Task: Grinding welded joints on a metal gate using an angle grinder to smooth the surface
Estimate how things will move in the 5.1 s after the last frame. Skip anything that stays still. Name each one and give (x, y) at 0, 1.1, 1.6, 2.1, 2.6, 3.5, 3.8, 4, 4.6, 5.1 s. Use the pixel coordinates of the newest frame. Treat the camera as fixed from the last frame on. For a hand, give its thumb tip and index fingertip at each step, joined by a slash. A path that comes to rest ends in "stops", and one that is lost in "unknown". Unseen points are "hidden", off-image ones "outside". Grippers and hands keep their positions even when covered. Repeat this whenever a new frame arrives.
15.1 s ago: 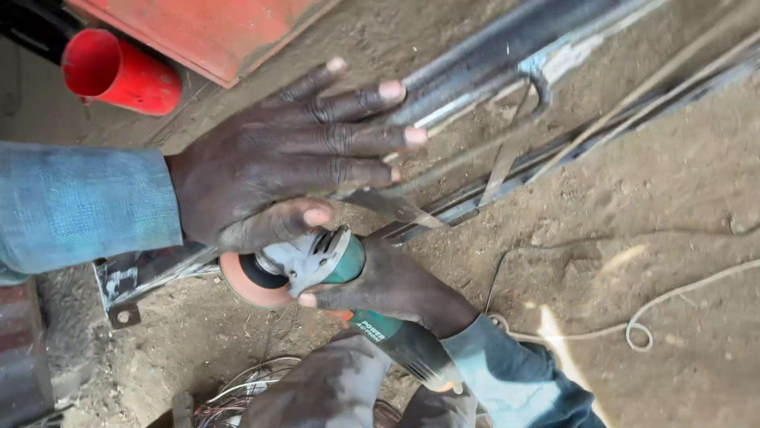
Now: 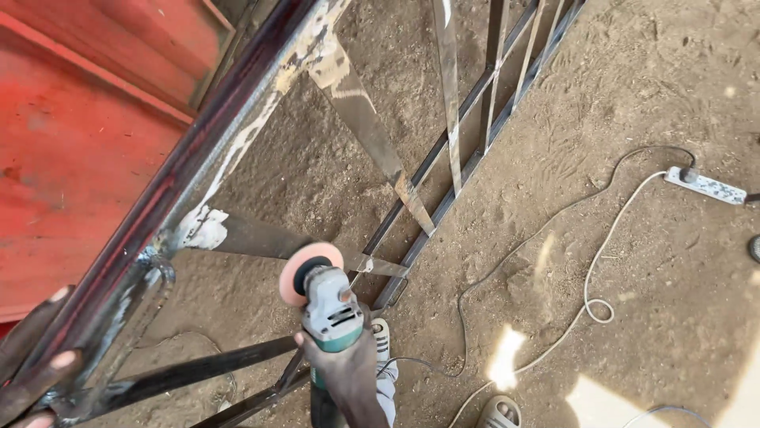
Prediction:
teal and grey angle grinder: (331, 321) (296, 285) (321, 301) (348, 298) (376, 315) (391, 322) (448, 373) (493, 404) (464, 287) (463, 229)
left hand: (50, 408)/(62, 316) (35, 380)/(36, 287) (77, 293)/(55, 283) unknown
right hand: (295, 335)/(332, 301) (261, 293)/(273, 277) (287, 303)/(299, 288) (325, 294)/(333, 282) (362, 306)/(365, 309) (361, 330)/(367, 368) (418, 395)/(413, 387) (453, 409)/outside (431, 289)/(437, 308) (437, 227)/(434, 220)

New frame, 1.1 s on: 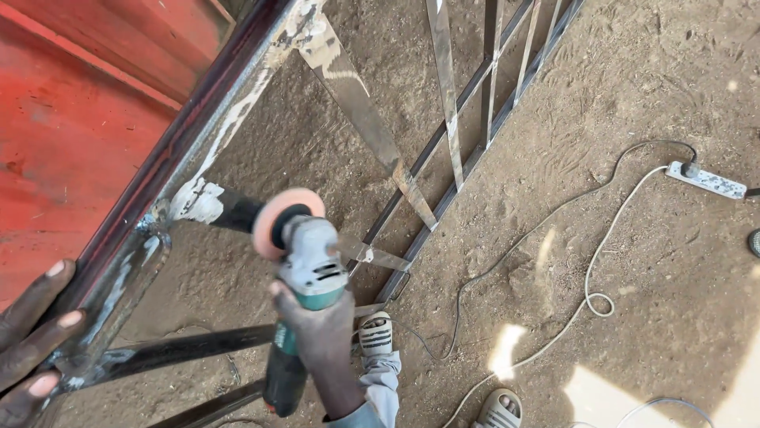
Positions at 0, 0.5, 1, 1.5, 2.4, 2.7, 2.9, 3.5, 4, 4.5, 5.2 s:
teal and grey angle grinder: (309, 279) (332, 295) (356, 292) (384, 309) (407, 315) (465, 365) (511, 395) (478, 281) (479, 224) (468, 206) (444, 206)
left hand: (53, 373)/(52, 281) (90, 287)/(67, 278) unknown
right hand: (275, 287)/(286, 271) (299, 297)/(310, 282) (333, 288)/(341, 277) (371, 301)/(373, 304) (377, 323)/(383, 360) (436, 386)/(431, 378) (471, 400)/outside (446, 283)/(451, 301) (455, 222)/(448, 215) (448, 203)/(448, 210) (426, 190)/(419, 208)

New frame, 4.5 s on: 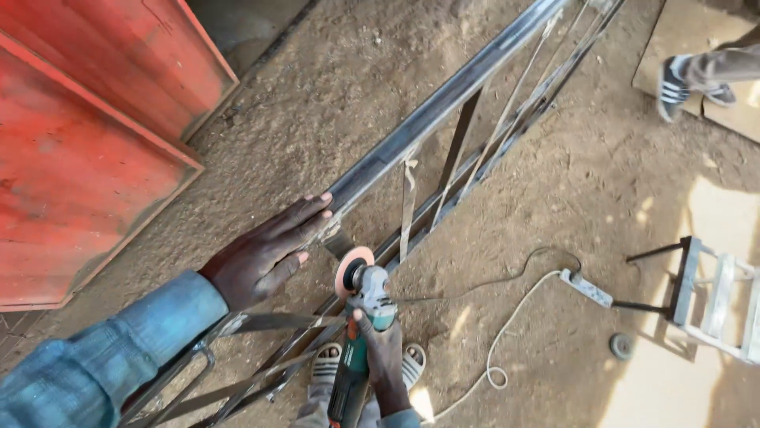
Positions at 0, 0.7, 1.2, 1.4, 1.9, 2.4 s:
teal and grey angle grinder: (369, 314) (350, 315) (351, 308) (352, 311) (350, 305) (353, 288)
left hand: (305, 256)/(331, 215) (300, 260)/(328, 221) (300, 262)/(325, 219) (296, 255)/(319, 212) (288, 247)/(312, 203) (286, 243)/(308, 201)
right hand: (355, 311)/(357, 312) (340, 304)/(334, 313) (332, 294)/(342, 300) (339, 296)/(343, 299) (339, 289)/(340, 299) (341, 279)/(343, 283)

